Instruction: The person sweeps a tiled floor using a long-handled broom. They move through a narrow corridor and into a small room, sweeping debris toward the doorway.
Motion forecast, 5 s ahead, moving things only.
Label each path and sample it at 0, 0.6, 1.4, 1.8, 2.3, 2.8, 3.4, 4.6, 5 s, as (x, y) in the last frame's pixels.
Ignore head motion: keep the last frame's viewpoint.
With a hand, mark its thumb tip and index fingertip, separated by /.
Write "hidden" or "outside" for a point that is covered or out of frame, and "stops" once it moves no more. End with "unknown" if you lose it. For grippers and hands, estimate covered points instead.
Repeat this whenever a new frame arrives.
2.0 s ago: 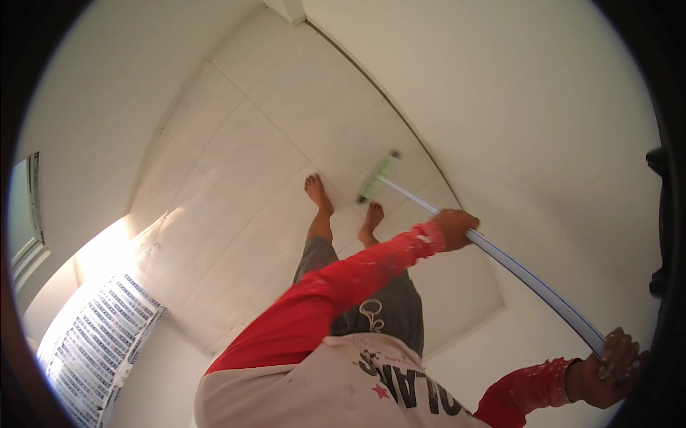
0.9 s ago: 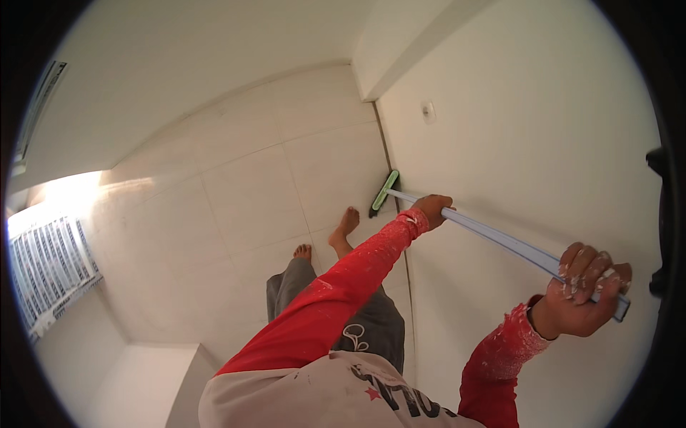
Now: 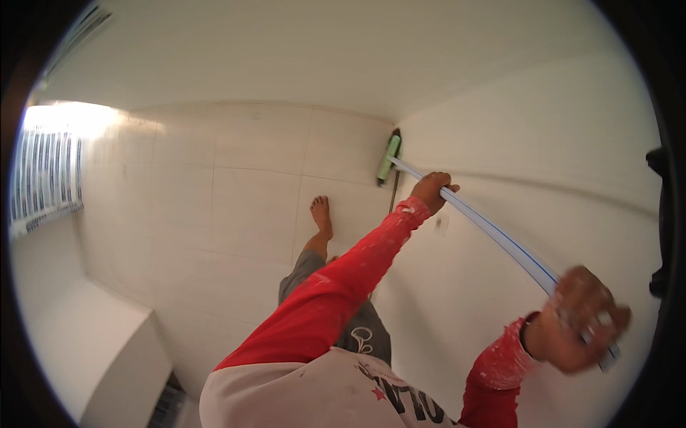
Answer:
long-handled broom with green head: (416, 173) (203, 112) (119, 160) (116, 143) (145, 161) (100, 122) (101, 64) outside (103, 21)
left hand: (451, 187)/(439, 190) (280, 113)/(274, 118) (189, 119)/(186, 134) (181, 140)/(182, 155) (196, 167)/(204, 174) (128, 87)/(135, 93) (130, 57)/(135, 61) (245, 5)/(245, 7) (153, 6)/(152, 5)
right hand: (606, 320)/(595, 322) (549, 68)/(514, 81) unknown

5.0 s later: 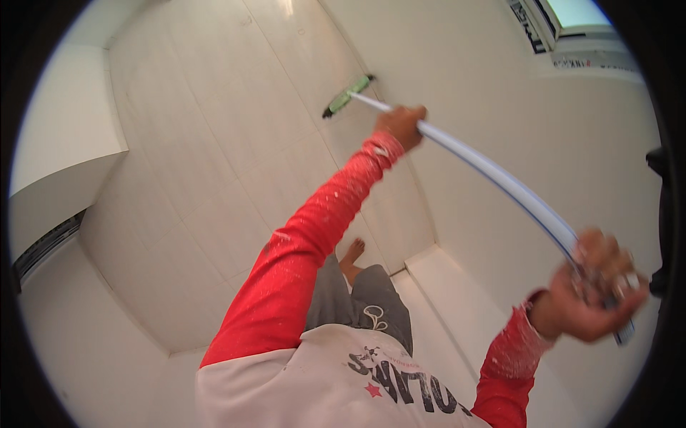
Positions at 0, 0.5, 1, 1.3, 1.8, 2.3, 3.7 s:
long-handled broom with green head: (381, 106) (409, 108) outside outside (268, 84) (207, 3) (130, 63)
left hand: (420, 134)/(422, 127) (417, 145)/(419, 139) outside (298, 18)/(291, 17) (302, 117)/(299, 124) outside (178, 50)/(179, 53)
right hand: (643, 299)/(620, 284) outside/(476, 12) unknown

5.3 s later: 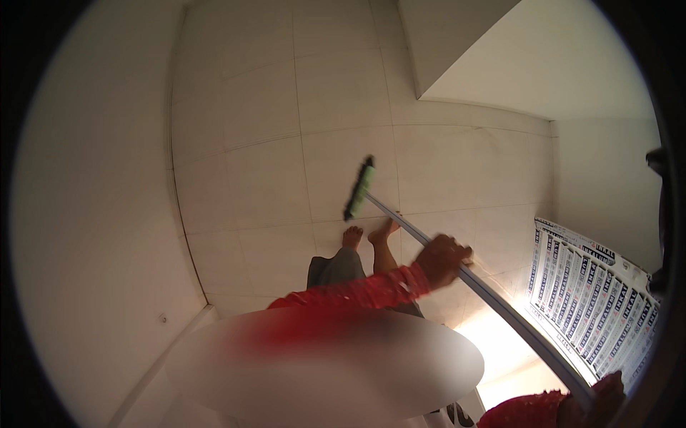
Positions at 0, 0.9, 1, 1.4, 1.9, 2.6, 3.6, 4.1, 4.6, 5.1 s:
long-handled broom with green head: (413, 230) (526, 208) (507, 162) (475, 97) (571, 185) (563, 273) (520, 289) (519, 384) (492, 396) (492, 397)
left hand: (464, 261)/(462, 255) (530, 260)/(521, 255) (509, 217)/(501, 212) (440, 115)/(430, 112) (542, 235)/(534, 228) (530, 292)/(525, 285) (478, 282)/(474, 276) (497, 377)/(493, 372) (449, 409)/(448, 402) (461, 378)/(460, 378)

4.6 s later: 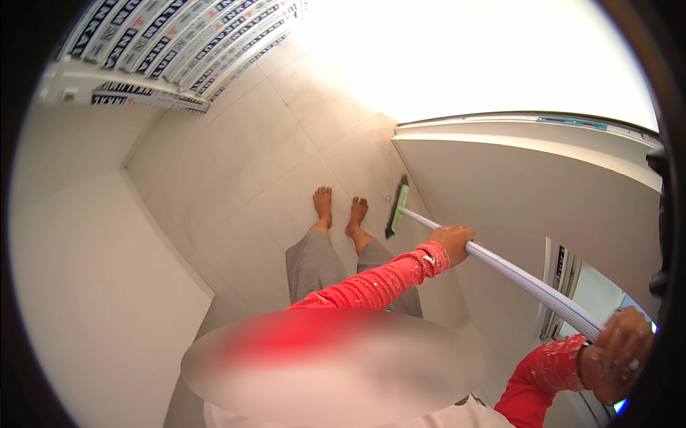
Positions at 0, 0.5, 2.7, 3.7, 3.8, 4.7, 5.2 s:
long-handled broom with green head: (431, 224) (448, 178) (295, 165) (180, 181) (176, 178) (427, 22) (298, 33)
left hand: (478, 245)/(465, 245) (431, 194)/(431, 192) (387, 112)/(376, 133) (244, 134)/(242, 134) (246, 128)/(244, 132) (476, 16)/(472, 20) (351, 43)/(349, 40)

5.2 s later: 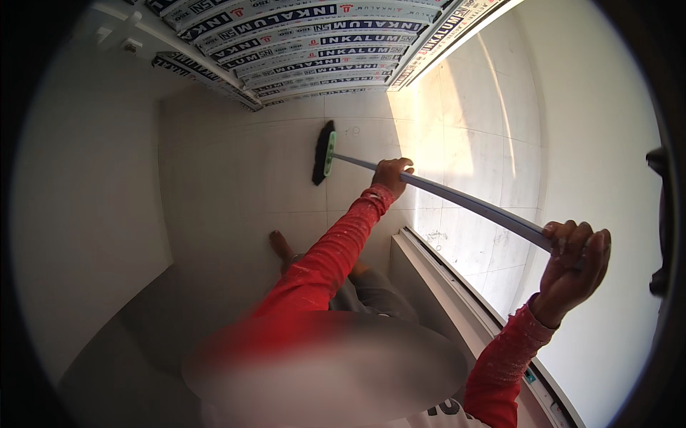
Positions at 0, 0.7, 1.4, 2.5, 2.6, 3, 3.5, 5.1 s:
long-handled broom with green head: (370, 166) (155, 264) (132, 203) (467, 104) (433, 129) (320, 88) (489, 87) (339, 188)
left hand: (411, 170)/(411, 165) (204, 227)/(202, 226) (181, 179)/(181, 175) (505, 146)/(508, 139) (484, 146)/(482, 137) (342, 121)/(342, 119) (501, 143)/(500, 137) (409, 167)/(403, 159)
right hand: (596, 238)/(581, 260) (146, 118)/(158, 135) (86, 164)/(98, 169) unknown

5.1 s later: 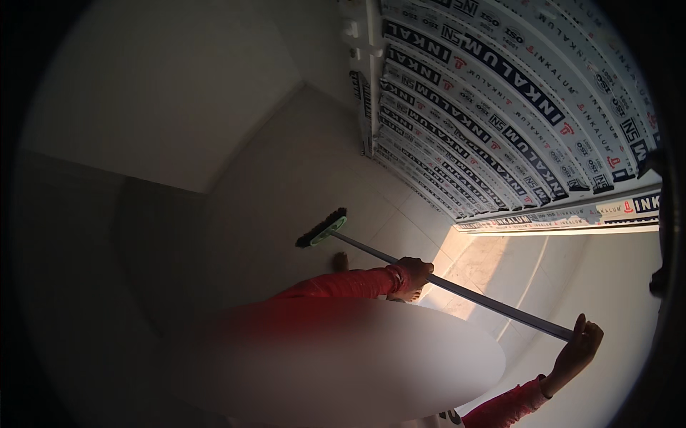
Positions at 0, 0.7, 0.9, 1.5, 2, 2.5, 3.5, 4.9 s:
long-handled broom with green head: (384, 257) (252, 213) (242, 177) (307, 132) (282, 127) (302, 111) (310, 99) (305, 144)
left hand: (426, 281)/(427, 275) (290, 212)/(281, 198) (243, 210)/(235, 209) (227, 238)/(225, 247) (202, 189)/(202, 194) (199, 182)/(197, 186) (211, 154)/(211, 158) (186, 238)/(186, 245)
right hand: (583, 320)/(583, 326) (297, 206)/(292, 200) (251, 173)/(247, 173) (318, 135)/(320, 131) (287, 132)/(292, 129) (305, 114)/(311, 111) (315, 106)/(321, 103) (309, 153)/(316, 148)

